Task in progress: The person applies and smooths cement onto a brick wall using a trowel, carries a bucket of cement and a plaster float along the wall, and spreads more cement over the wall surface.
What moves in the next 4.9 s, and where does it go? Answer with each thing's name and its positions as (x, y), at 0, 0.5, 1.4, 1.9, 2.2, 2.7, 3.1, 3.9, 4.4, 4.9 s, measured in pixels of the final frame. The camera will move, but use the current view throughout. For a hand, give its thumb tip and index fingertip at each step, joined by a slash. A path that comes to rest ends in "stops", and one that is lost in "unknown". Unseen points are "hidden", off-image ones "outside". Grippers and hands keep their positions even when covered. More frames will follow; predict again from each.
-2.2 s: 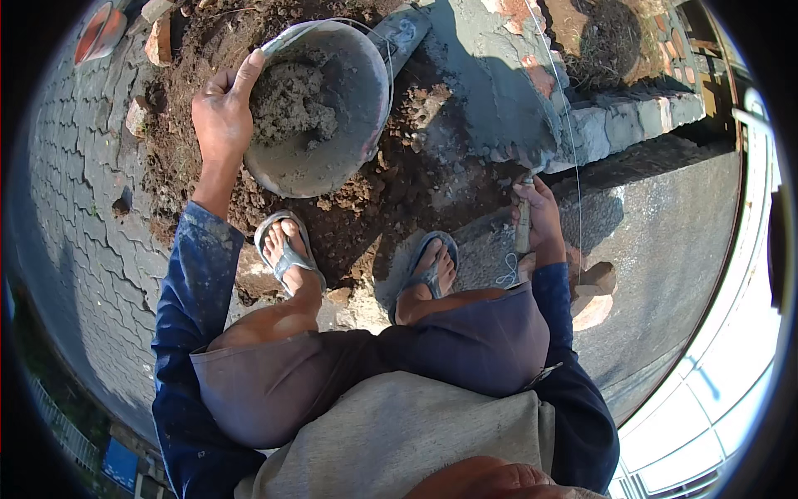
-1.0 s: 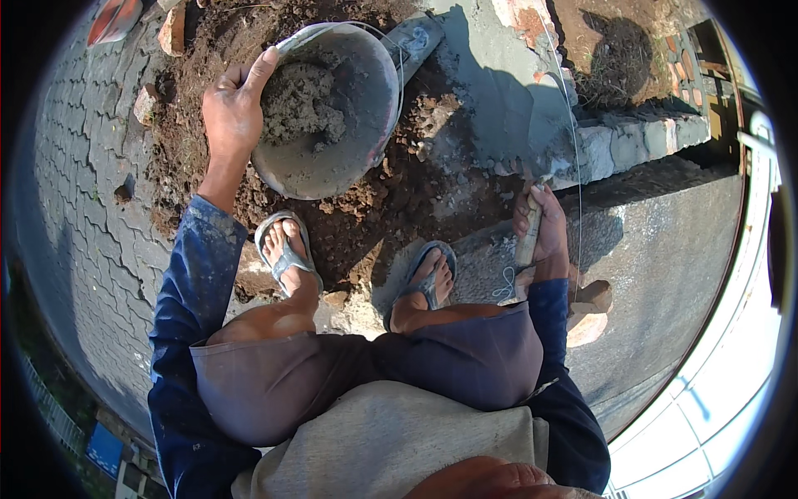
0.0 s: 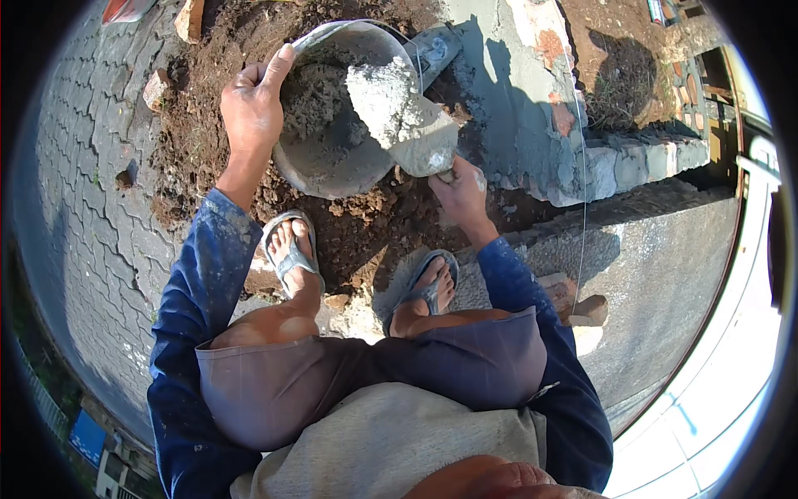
cement bucket with wire handle: (344, 110) (348, 108) (349, 109) (347, 107) (346, 108) (338, 105) (244, 133) (243, 139) (266, 145) (272, 144)
pointed trowel with wooden handle: (421, 147) (514, 75) (494, 72) (530, 59) (547, 111) (410, 122) (306, 171) (303, 177) (340, 167) (342, 158)
rectangular plaster float: (431, 55) (431, 55) (431, 55) (431, 55) (431, 55) (431, 55) (415, 70) (482, 44) (515, 8) (526, 92)
left hand: (291, 51)/(276, 95) (291, 50)/(278, 96) (297, 50)/(288, 90) (296, 51)/(283, 94) (296, 51)/(282, 95) (251, 63)/(252, 97) (157, 141)/(175, 128) (157, 142)/(175, 128) (162, 142)/(173, 129) (165, 139)/(170, 125)
right hand: (433, 174)/(434, 157) (497, 89)/(499, 93) (473, 82)/(479, 86) (517, 67)/(514, 73) (524, 118)/(520, 123) (424, 179)/(430, 167) (417, 63)/(423, 79) (456, 53)/(476, 45) (489, 16)/(488, 8) (515, 94)/(521, 94)

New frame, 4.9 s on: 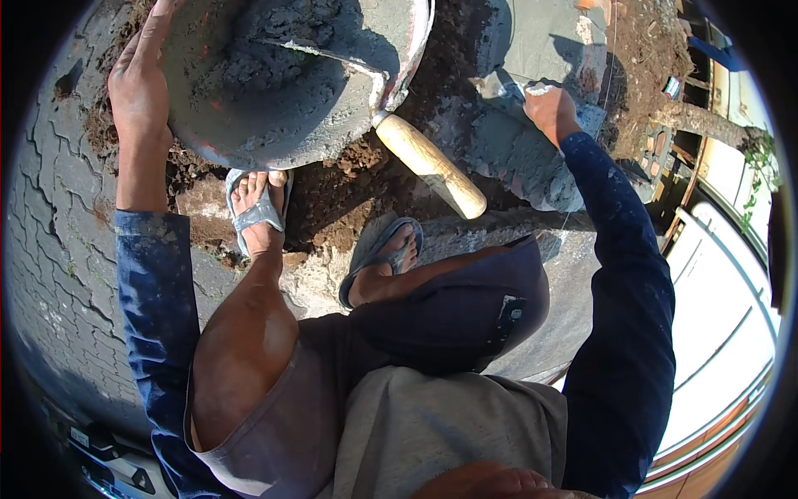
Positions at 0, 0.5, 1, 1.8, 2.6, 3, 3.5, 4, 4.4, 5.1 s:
cement bucket with wire handle: (293, 65) (292, 59) (283, 59) (326, 33) (404, 78) (415, 105) (324, 66) (286, 68) (286, 67) (305, 64)
pointed trowel with wooden handle: (379, 110) (380, 105) (367, 105) (410, 103) (487, 115) (368, 150) (469, 121) (532, 93) (501, 98) (404, 78)
rectangular plaster float: (544, 102) (531, 178) (519, 220) (425, 224) stops
left hand: (151, 19)/(160, 5) (157, 7)/outside (151, 10)/(165, 0) outside/(200, 36) (360, 2)/(308, 50) (410, 53)/(353, 89) (192, 3)/(210, 19) (161, 23)/(176, 14) (158, 20)/(173, 17) (177, 6)/(172, 61)
right hand: (529, 98)/(533, 99) (518, 177)/(517, 170) (501, 229)/(501, 223) (462, 186)/(459, 186) (519, 129)/(521, 119) (404, 169)/(400, 146) (459, 155)/(468, 142) (511, 103)/(514, 106) (479, 111)/(485, 113) (440, 154)/(447, 113)

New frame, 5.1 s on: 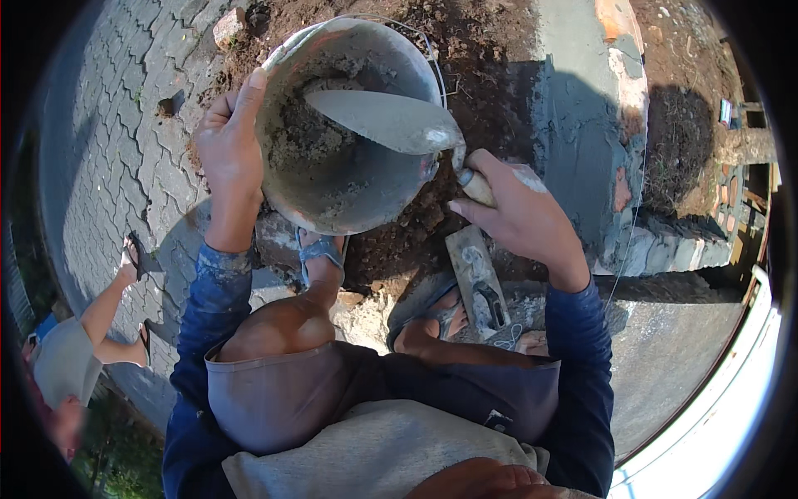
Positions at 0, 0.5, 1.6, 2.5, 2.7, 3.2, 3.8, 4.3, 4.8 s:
cement bucket with wire handle: (348, 126) (305, 130) (293, 138) (304, 144) (305, 143) (302, 139) (306, 144) stops
pointed trowel with wooden handle: (430, 137) (314, 178) (299, 191) (306, 208) (308, 203) (306, 196) (309, 202) (309, 215) (306, 221)
rectangular plaster float: (480, 284) (482, 275) (589, 142) (591, 124) (594, 142) (588, 207) (590, 174) (592, 87) (602, 31)
left hand: (252, 78)/(252, 115) (217, 114)/(232, 129) (209, 119)/(225, 116) (208, 120)/(221, 116) (207, 120)/(217, 114) (209, 119)/(216, 112) (206, 123)/(214, 114) (203, 126)/(213, 118) (204, 127)/(213, 123)
right hand: (464, 205)/(471, 168) (483, 282)/(503, 265) (570, 146)/(571, 146) (575, 112)/(585, 118) (576, 136)/(585, 143) (577, 212)/(578, 214) (582, 182)/(583, 183) (579, 86)/(594, 92) (593, 28)/(600, 32)

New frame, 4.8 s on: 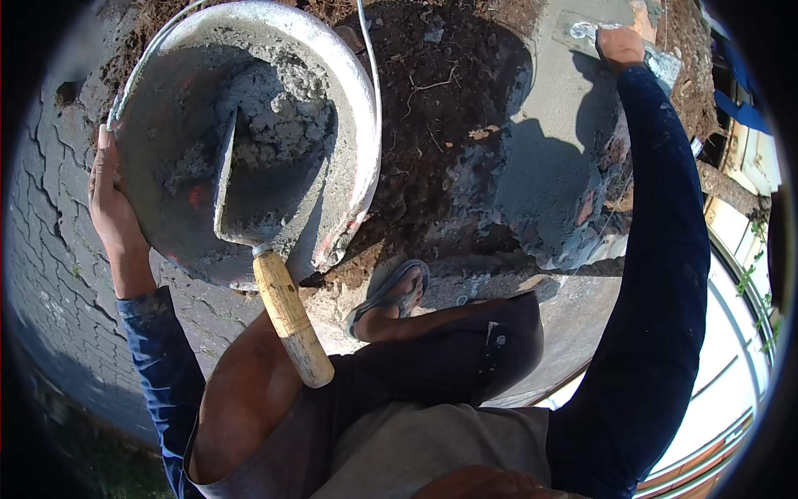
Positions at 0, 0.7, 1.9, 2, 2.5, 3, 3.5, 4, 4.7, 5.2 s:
cement bucket with wire handle: (243, 147) (227, 130) (194, 115) (194, 115) (185, 108) (187, 100) (266, 106) (350, 169) (476, 237) (469, 256)
pointed trowel with wooden handle: (254, 245) (240, 208) (198, 176) (196, 176) (187, 173) (185, 163) (257, 163) (328, 226) (445, 267) (435, 260)
rectangular plaster float: (616, 47) (575, 155) (550, 258) (566, 264) (560, 293) (515, 310) (455, 329) (468, 352) stops
left hand: (102, 144)/(114, 125) (106, 130)/(126, 106) (97, 118)/(128, 93) (100, 118)/(132, 91) (101, 117)/(125, 95) (92, 113)/(118, 88) (169, 91)/(168, 57) (335, 117)/(263, 81) (532, 206)/(495, 210) (484, 228)/(446, 228)
right hand: (602, 34)/(606, 39) (555, 147)/(555, 145) (509, 258)/(527, 249) (520, 246)/(534, 251) (522, 283)/(528, 290) (459, 295)/(471, 291) (416, 329)/(425, 329) (447, 296)/(443, 287) (510, 353)/(505, 345) (428, 304)/(439, 279)

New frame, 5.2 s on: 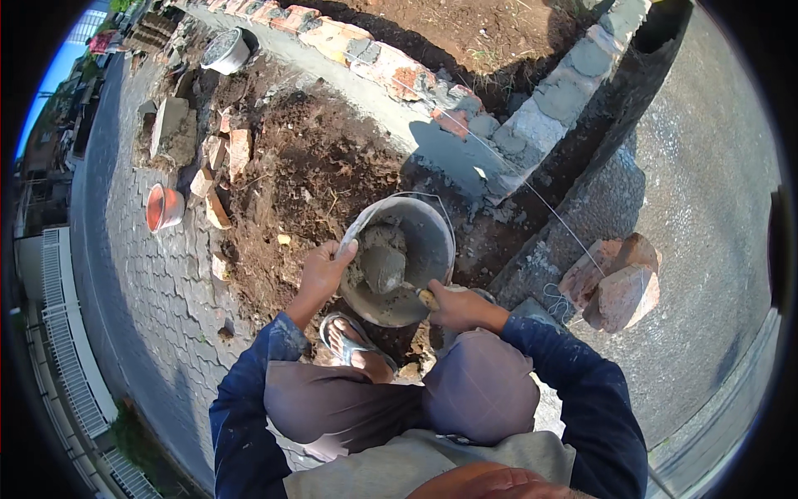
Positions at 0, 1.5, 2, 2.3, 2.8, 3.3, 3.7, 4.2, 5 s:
cement bucket with wire handle: (397, 261) (400, 268) (402, 270) (400, 270) (400, 269) (402, 268) (385, 262) (296, 257) (204, 459)
pointed trowel with wooden handle: (401, 282) (443, 278) (460, 264) (452, 276) (456, 276) (451, 284) (418, 285) (340, 260) (199, 420)
rectangular plaster float: (536, 317) hidden hidden hidden hidden hidden (552, 345) (565, 386) outside
left hand: (354, 244)/(344, 264) (393, 246)/(374, 263) (404, 256)/(385, 269) (402, 254)/(387, 267) (404, 252)/(388, 268) (406, 253)/(392, 266) (359, 253)/(347, 266) (264, 280)/(263, 269) (202, 474)/(212, 471)
right hand: (436, 314)/(436, 290) (470, 305)/(460, 281) (470, 288)/(470, 263) (470, 297)/(464, 269) (467, 293)/(466, 281) (460, 298)/(459, 279) (515, 305)/(536, 297) (544, 367)/(556, 358) outside

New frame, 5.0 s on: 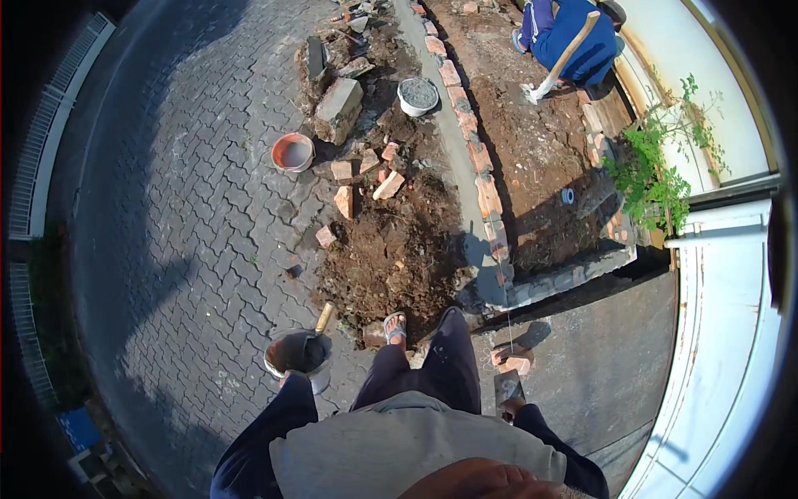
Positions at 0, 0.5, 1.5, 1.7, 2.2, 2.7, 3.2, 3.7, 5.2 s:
cement bucket with wire handle: (299, 359) (304, 317) (299, 140) (290, 116) (302, 67) (296, 104) (294, 97) (297, 95) (297, 104)
pointed trowel with wooden handle: (315, 334) (293, 291) (297, 120) (288, 102) (303, 61) (312, 110) (304, 103) (306, 100) (310, 108)
rectangular plaster float: (509, 392) (511, 292) (478, 94) (453, 83) (436, 56) (416, 58) (427, 68) (436, 69) (441, 83)
left hand: (294, 369)/(294, 369) (301, 325)/(306, 323) (284, 138)/(288, 140) (280, 119)/(283, 117) (296, 69)/(297, 69) (291, 96)/(288, 102) (291, 89)/(290, 96) (293, 88)/(293, 95) (294, 97)/(293, 103)
right hand: (499, 404)/(500, 412) (502, 313)/(507, 315) (460, 99)/(471, 106) (439, 88)/(447, 93) (428, 61)/(437, 58) (406, 62)/(413, 62) (414, 71)/(422, 68) (425, 71)/(435, 73) (432, 87)/(444, 85)

